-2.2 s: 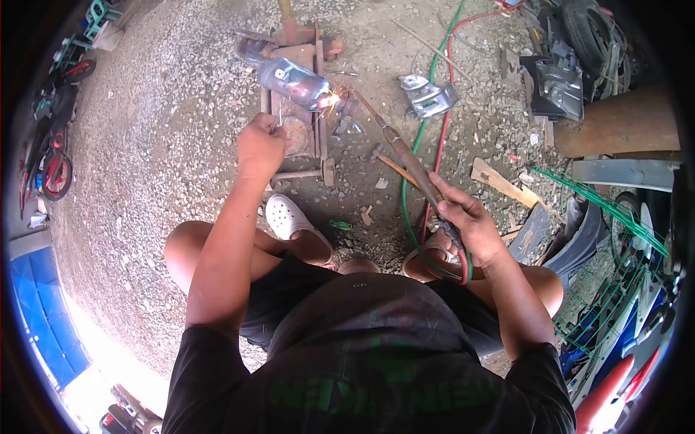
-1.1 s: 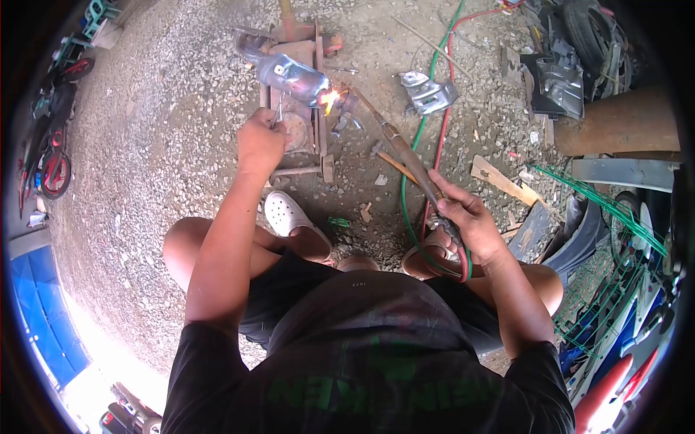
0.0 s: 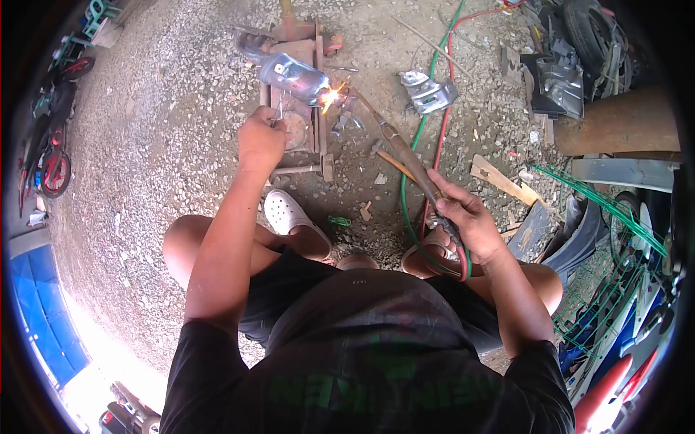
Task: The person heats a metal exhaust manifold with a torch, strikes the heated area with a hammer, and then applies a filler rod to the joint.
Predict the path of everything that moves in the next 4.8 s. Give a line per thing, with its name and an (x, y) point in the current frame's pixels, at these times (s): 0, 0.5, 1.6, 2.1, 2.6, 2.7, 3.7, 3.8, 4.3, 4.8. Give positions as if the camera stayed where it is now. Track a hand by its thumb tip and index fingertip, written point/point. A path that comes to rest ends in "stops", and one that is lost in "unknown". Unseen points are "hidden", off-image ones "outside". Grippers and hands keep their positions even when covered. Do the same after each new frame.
bent metal filler rod: (281, 106) (282, 106) (283, 105) (290, 112) (319, 146) (325, 148) (333, 154) stops
left hand: (284, 122)/(279, 118) (285, 122)/(280, 117) (285, 121)/(282, 119) (287, 132)/(281, 122) (305, 174)/(306, 167) (312, 175)/(313, 169) (322, 182)/(324, 180) stops

